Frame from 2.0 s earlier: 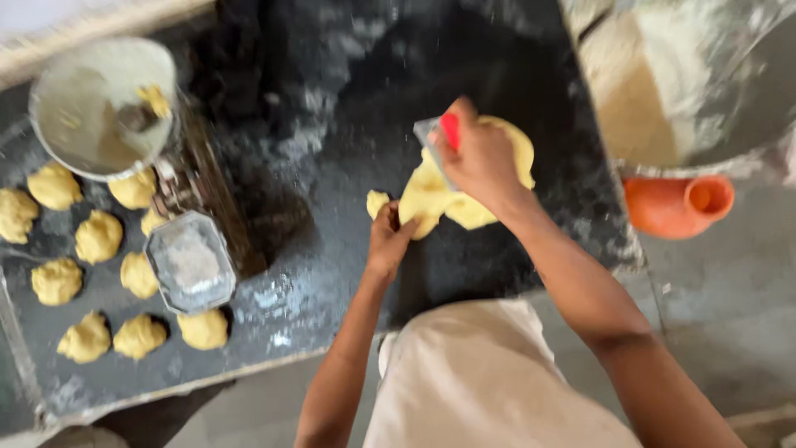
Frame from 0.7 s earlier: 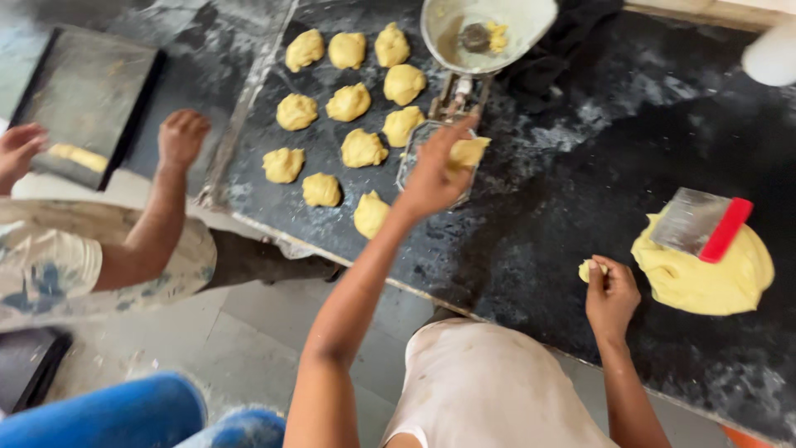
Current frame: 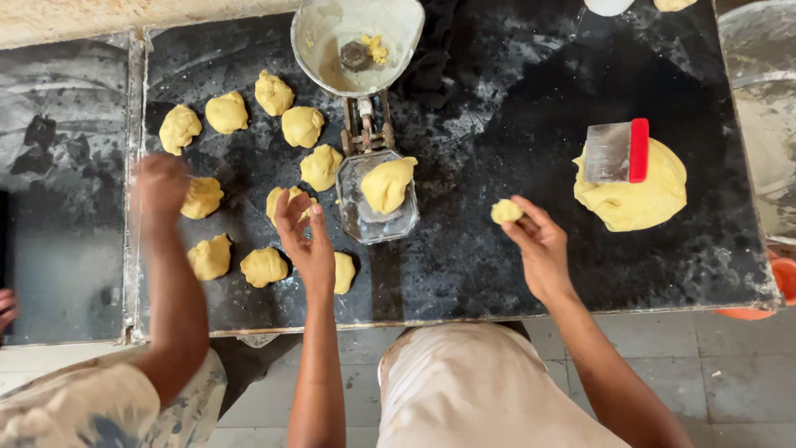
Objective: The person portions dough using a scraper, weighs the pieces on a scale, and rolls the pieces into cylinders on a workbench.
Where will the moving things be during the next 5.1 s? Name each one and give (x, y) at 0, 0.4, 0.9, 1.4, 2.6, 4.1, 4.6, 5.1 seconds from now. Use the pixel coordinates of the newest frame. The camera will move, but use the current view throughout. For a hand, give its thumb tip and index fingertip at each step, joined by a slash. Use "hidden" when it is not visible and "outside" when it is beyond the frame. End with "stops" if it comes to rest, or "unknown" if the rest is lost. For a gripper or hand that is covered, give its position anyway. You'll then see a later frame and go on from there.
metal dough scraper with red handle: (617, 152) (617, 152) (617, 152) (617, 152) (617, 152) (617, 152) (599, 146) (786, 153)
large yellow dough mass: (632, 189) (632, 189) (632, 189) (632, 189) (632, 189) (632, 189) (632, 189) (605, 172)
small dough scrap: (505, 212) (404, 213) (404, 213) (399, 237) (399, 205) stops
tiny dough scrap: hidden hidden hidden hidden (340, 261) (253, 162) stops
left hand: (317, 210)/(288, 193) (329, 231)/(294, 223) (346, 240)/(335, 234) (401, 249)/(390, 223) (306, 250)/(316, 246) (347, 197)/(357, 181) outside (602, 180)/(588, 134)
right hand: (510, 227)/(514, 203) (456, 196)/(448, 184) (469, 241)/(470, 226) (404, 240)/(402, 230) (443, 176)/(435, 166) (566, 194)/(586, 177) (604, 151)/(623, 139) outside

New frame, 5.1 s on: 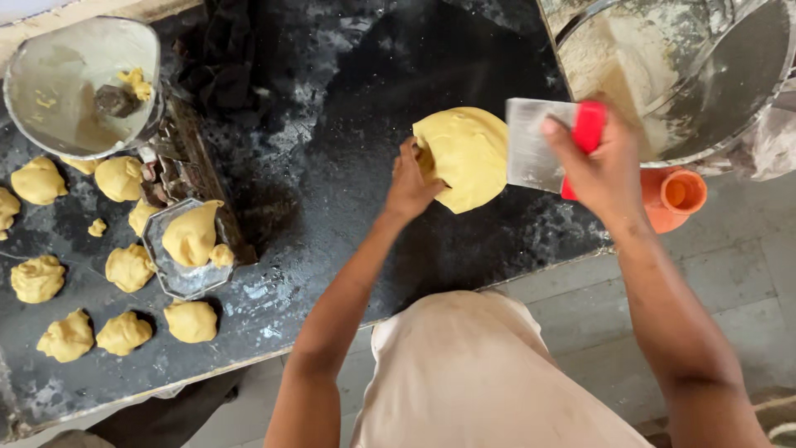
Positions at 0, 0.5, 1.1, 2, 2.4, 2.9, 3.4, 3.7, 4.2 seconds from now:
metal dough scraper with red handle: (553, 148) (420, 147) (483, 175) (403, 109) (422, 113) stops
large yellow dough mass: (463, 158) (478, 174) (458, 168) (375, 91) stops
yellow dough portion: (190, 321) (190, 321) (190, 321) (203, 319) (319, 304) (410, 197) (456, 206) (445, 173) (525, 181)
left hand: (439, 180)/(411, 137) (429, 224)/(405, 190) (464, 215)/(438, 145) (212, 314)/(180, 315) (248, 314)/(248, 270) (348, 241)/(321, 207) (353, 234)/(336, 213) (354, 234)/(340, 213) (408, 201)/(405, 170)
right hand: (549, 127)/(561, 124) (410, 142)/(420, 126) (476, 157)/(475, 154) (382, 151)/(397, 138) (310, 295)/(309, 269) (395, 223)/(407, 186) (414, 232)/(427, 222) (433, 160)/(445, 128) (492, 218)/(506, 210)

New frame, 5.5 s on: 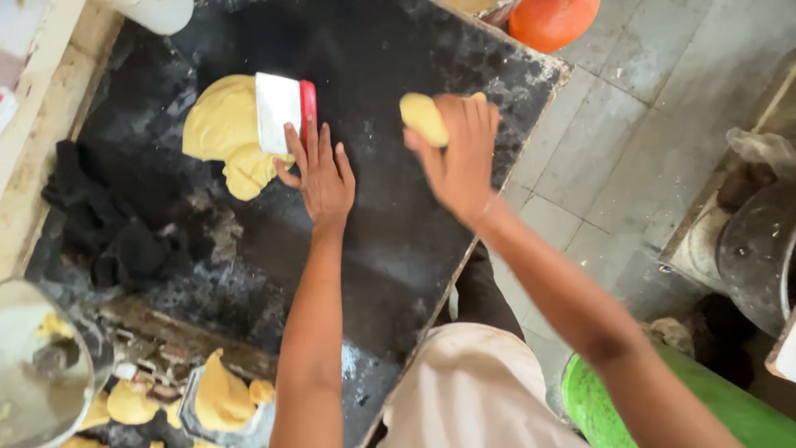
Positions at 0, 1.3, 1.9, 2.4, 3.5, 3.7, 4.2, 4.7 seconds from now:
yellow dough portion: (438, 117) (419, 182) (405, 154) (407, 166) (380, 122) (384, 135) (389, 161) (392, 158)
left hand: (336, 153)/(323, 133) (418, 181)/(399, 137) (436, 226)/(393, 146) (406, 163)/(388, 134) (344, 81)/(308, 52) (308, 158)/(272, 147) (392, 180)/(368, 151) (379, 109)/(352, 68)
right hand: (404, 157)/(427, 129) (414, 174)/(413, 131) (406, 188)/(402, 142) (407, 155)/(405, 118) (369, 70)/(367, 30) (435, 82)/(435, 64) (402, 160)/(399, 147) (358, 101)/(361, 62)

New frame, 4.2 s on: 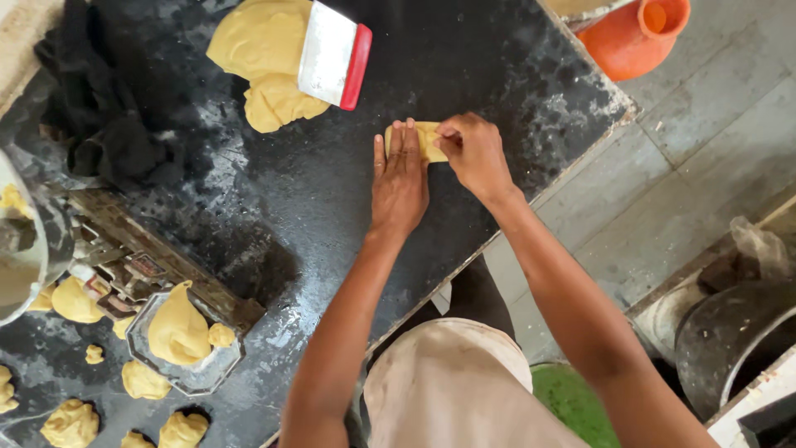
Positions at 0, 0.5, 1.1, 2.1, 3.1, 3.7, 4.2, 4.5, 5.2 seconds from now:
yellow dough portion: (424, 142) (428, 139) (400, 148) (420, 189) (405, 135) (412, 118) (415, 153) (418, 195) (419, 176)
left hand: (420, 162)/(407, 125) (432, 85)/(421, 31) (355, 88)/(347, 52) (416, 222)/(421, 194) (428, 122)/(429, 75) (402, 157)/(395, 128) (409, 113)/(400, 97) (426, 189)/(417, 153) (426, 158)/(418, 110)
right hand: (437, 145)/(439, 131) (416, 69)/(433, 29) (406, 64)/(423, 25) (409, 238)/(433, 194) (398, 155)/(442, 93) (401, 47)/outside (420, 82)/(435, 44) (392, 247)/(434, 190) (392, 248)/(434, 177)

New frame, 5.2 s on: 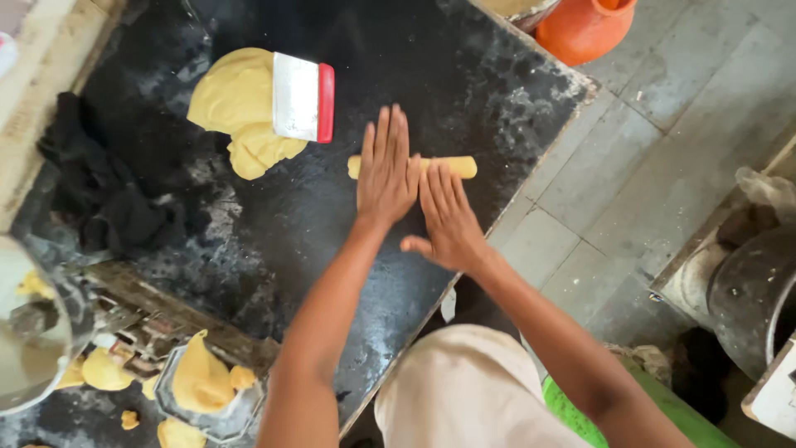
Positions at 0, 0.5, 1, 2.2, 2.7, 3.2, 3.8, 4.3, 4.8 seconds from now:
yellow dough portion: (413, 167) (403, 114) (414, 160) (427, 154) (437, 192) (425, 163) (420, 145) (418, 90) (426, 82)
left hand: (415, 151)/(399, 106) (422, 31)/outside (354, 186)/(316, 164) (457, 196)/(424, 122) (474, 285)/(444, 195) (448, 251)/(412, 163) (449, 218)/(386, 146) (448, 110)/(374, 43) (460, 95)/(392, 42)
right hand: (399, 246)/(426, 169) (390, 90)/(411, 4) (373, 160)/(387, 124) (410, 178)/(438, 113) (428, 249)/(452, 179) (422, 206)/(428, 148) (422, 177)/(430, 112) (412, 81)/(419, 1) (428, 62)/(432, 4)

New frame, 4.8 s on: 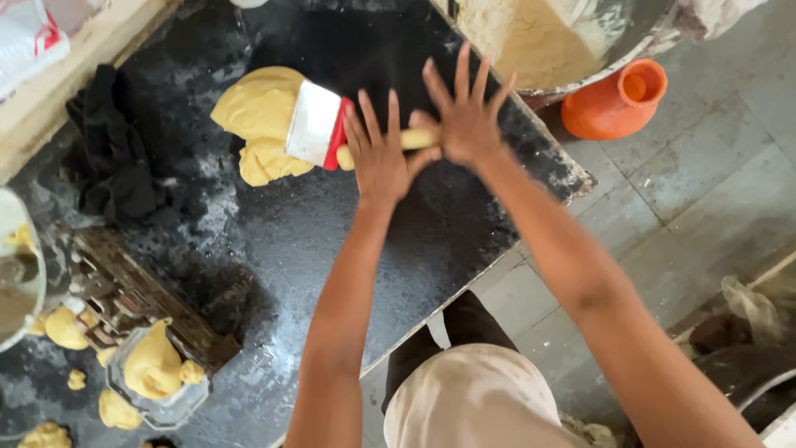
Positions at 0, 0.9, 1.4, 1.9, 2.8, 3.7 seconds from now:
yellow dough portion: (413, 139) (419, 214) (397, 165) (416, 194) (374, 145) (383, 219)
left hand: (441, 158)/(390, 100) (380, 226)/(354, 212) (391, 124)/(349, 96) (448, 225)/(390, 185) (407, 161)/(360, 109) (381, 277)/(349, 232)
right hand: (418, 124)/(433, 75) (458, 219)/(445, 196) (391, 139)/(383, 94) (415, 217)/(410, 179) (373, 138)/(365, 79) (437, 255)/(435, 209)

